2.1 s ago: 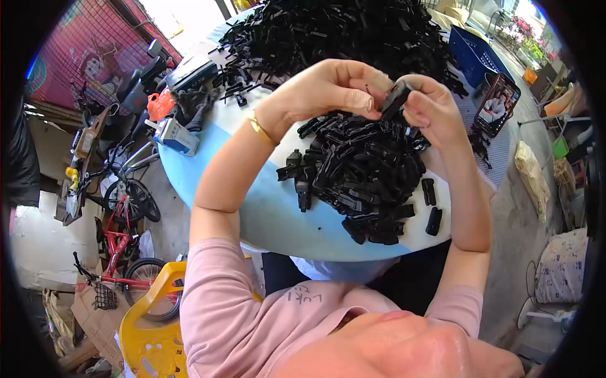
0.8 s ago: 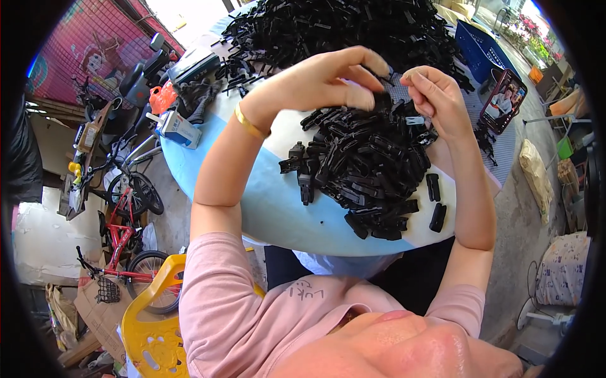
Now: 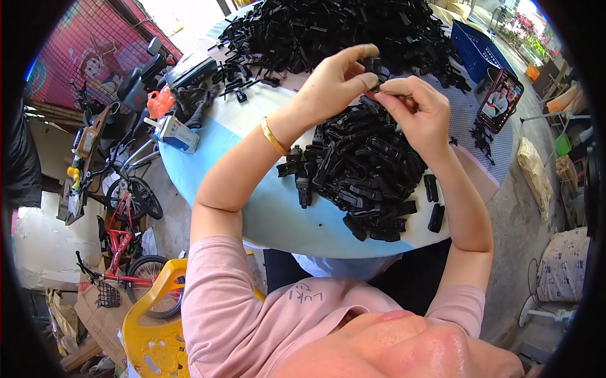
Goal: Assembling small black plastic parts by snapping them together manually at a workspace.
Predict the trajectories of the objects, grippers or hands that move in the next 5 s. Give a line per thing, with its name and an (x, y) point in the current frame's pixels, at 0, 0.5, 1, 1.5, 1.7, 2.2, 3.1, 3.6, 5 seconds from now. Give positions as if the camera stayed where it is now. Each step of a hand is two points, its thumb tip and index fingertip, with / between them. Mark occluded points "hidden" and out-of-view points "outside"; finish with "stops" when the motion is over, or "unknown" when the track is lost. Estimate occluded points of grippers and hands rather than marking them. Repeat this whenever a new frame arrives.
small light-blue craft knife: (381, 92) (404, 91) (404, 136) (405, 89) (414, 125) (409, 123) (409, 128) (406, 133) (400, 138)
black plastic part: (373, 70) (382, 89) (375, 79) (390, 84) (395, 86) (389, 83) (372, 100) hidden hidden
black plastic part: hidden hidden hidden hidden hidden hidden hidden (309, 95) (367, 85)
left hand: (373, 79)/(375, 54) (390, 108)/(395, 76) (386, 92)/(384, 75) (388, 109)/(398, 56) (379, 116)/(390, 63) (391, 102)/(384, 101) (371, 110)/(374, 71) (309, 101)/(309, 90) (372, 100)/(373, 77)
right hand: (379, 101)/(383, 86) (385, 91)/(389, 88) (392, 88)/(381, 86) (384, 98)/(386, 80) (406, 83)/(404, 68) (401, 84)/(395, 72) (408, 75)/(400, 79) (382, 91)/(380, 86) (383, 92)/(374, 94)

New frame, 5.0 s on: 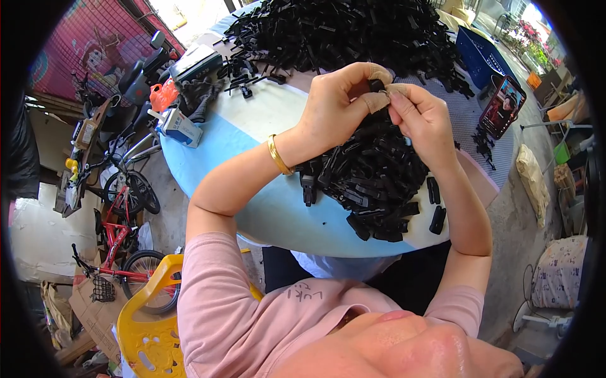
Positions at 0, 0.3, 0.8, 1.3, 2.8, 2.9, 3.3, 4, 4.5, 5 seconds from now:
small light-blue craft knife: (407, 140) (409, 136) (415, 124) (408, 131) (423, 117) (422, 118) (419, 118) (414, 135) (412, 129) (414, 138)
black plastic part: (377, 86) (378, 82) (388, 96) (387, 108) hidden hidden hidden hidden hidden hidden
left hand: (381, 101)/(383, 78) (382, 99)/(383, 59) (380, 128)/(390, 55) (383, 117)/(378, 107) (389, 89)/(365, 85) (387, 94)/(364, 86) (380, 74)/(373, 71) (394, 105)/(390, 49) (390, 94)/(386, 70) (388, 93)/(392, 72)
right hand: (392, 94)/(383, 95) (394, 91)/(387, 85) (400, 102)/(402, 86) (394, 113)/(392, 98) (416, 74)/(412, 76) (415, 74)/(412, 76) (407, 86)/(409, 76) (395, 94)/(396, 92) (401, 86)/(394, 87) (401, 89)/(392, 94)

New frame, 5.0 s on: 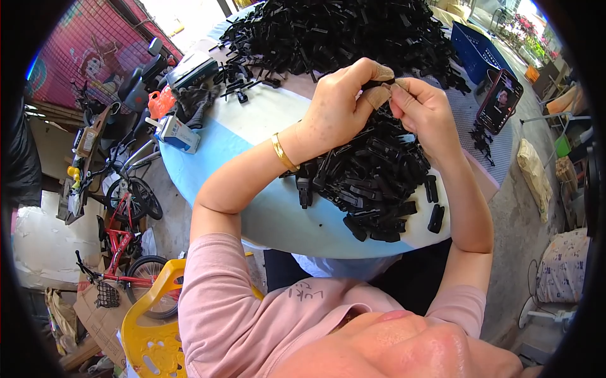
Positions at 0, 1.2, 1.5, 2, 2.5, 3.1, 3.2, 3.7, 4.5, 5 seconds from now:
small light-blue craft knife: (408, 137) (410, 136) (409, 138) hidden hidden (404, 122) (406, 123) (407, 128) (412, 85) (412, 130)
black plastic part: hidden hidden hidden hidden (381, 72) (385, 73) (390, 86) (379, 76) (365, 64) (384, 84)
left hand: (380, 93)/(382, 71) (384, 94)/(384, 73) (381, 98)/(385, 68) (384, 79)/(372, 69) (372, 72)/(368, 65) (383, 88)/(383, 59) (388, 104)/(393, 68) (383, 89)/(375, 70) (360, 56)/(373, 46) (387, 102)/(394, 72)
right hand: (392, 88)/(384, 93) (397, 90)/(387, 88) (396, 87)/(386, 88) (407, 76)/(403, 76) (398, 87)/(399, 76) (388, 90)/(393, 81) (389, 85)/(397, 76) (394, 82)/(387, 84) (398, 89)/(400, 76) (394, 88)/(393, 82)

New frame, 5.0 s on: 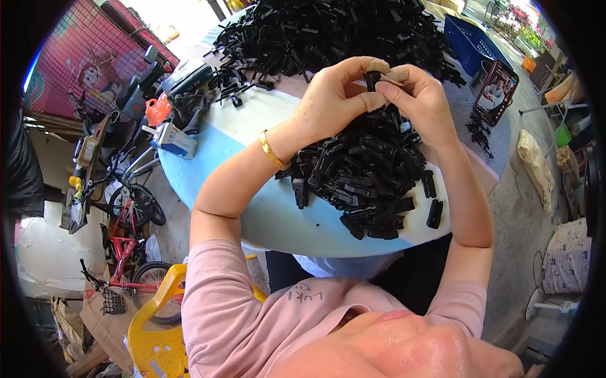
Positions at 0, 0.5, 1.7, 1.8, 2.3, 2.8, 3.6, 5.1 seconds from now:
small light-blue craft knife: (404, 126) (404, 134) (371, 89) (378, 95) (402, 120) (403, 131) (412, 81) (405, 112)
black plastic part: hidden hidden (353, 63) (370, 67) (380, 73) (373, 75) (384, 88) hidden
left hand: (378, 98)/(383, 68) (374, 92)/(373, 74) (353, 63)/(348, 47) (366, 72)/(363, 54) (381, 88)/(374, 64) (379, 84)/(378, 68) (379, 91)/(388, 67) (343, 71)/(347, 59)
right hand: (383, 84)/(383, 78) (383, 83)/(373, 84) (371, 94)/(373, 77) (371, 98)/(374, 84) (395, 73)/(390, 76) (387, 80)/(380, 84) (392, 83)/(398, 71) (401, 66)/(393, 62)

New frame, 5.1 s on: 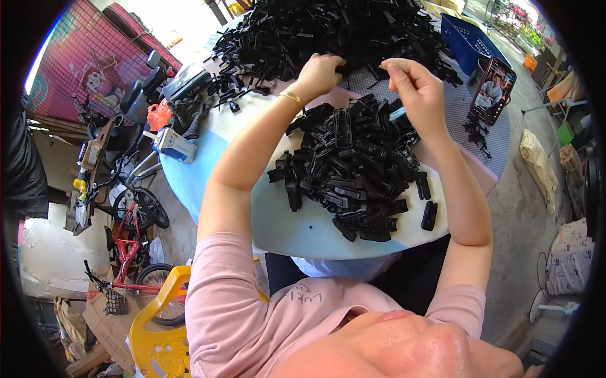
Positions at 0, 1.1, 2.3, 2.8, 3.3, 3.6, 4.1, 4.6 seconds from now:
small light-blue craft knife: (398, 113) (382, 85) (399, 132) (406, 123) (397, 122) (392, 129) (394, 136) (401, 118)
black plastic part: (342, 69) (359, 71) (366, 74) (385, 77) (369, 73) (366, 72) (361, 80) hidden
left hand: (339, 74)/(343, 62) (369, 86)/(370, 55) (377, 89)/(370, 64) (351, 100)/(362, 62) (366, 89)/(362, 87) (369, 85)/(365, 62) (368, 89)/(364, 74) (319, 63)/(325, 54)
right hand: (392, 67)/(384, 64) (366, 94)/(370, 81) (381, 80)/(372, 79) (397, 77)/(389, 62) (385, 78)/(378, 66) (382, 79)/(375, 79) (376, 81)/(371, 86) (384, 72)/(377, 77)

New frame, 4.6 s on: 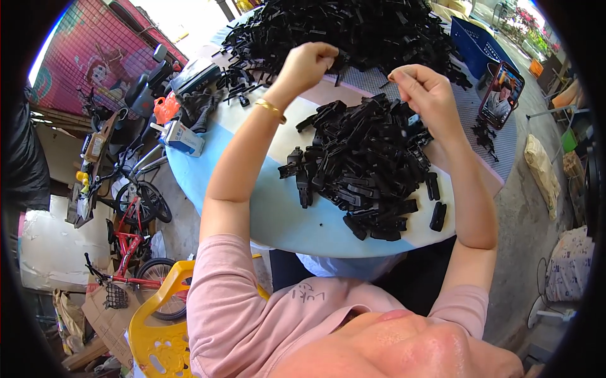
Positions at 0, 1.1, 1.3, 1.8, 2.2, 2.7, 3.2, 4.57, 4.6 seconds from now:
small light-blue craft knife: (414, 119) (405, 82) (407, 121) (409, 129) (406, 132) (424, 119) (412, 121) (426, 112) (425, 112)
black plastic part: (339, 63) (383, 76) (379, 72) (378, 69) (375, 74) (409, 70) (393, 84) hidden hidden
left hand: (331, 60)/(337, 52) (390, 98)/(391, 62) (387, 90)/(389, 59) (385, 87)/(385, 63) (384, 84)/(386, 64) (377, 88)/(384, 45) (391, 91)/(386, 92) (383, 74)/(395, 69) (380, 74)/(393, 71)
right hand: (399, 72)/(391, 77) (388, 82)/(390, 74) (398, 72)/(391, 71) (395, 79)/(386, 78) (392, 81)/(384, 79) (419, 71)/(411, 57) (401, 86)/(393, 68) (423, 61)/(415, 62) (418, 62)/(411, 63)

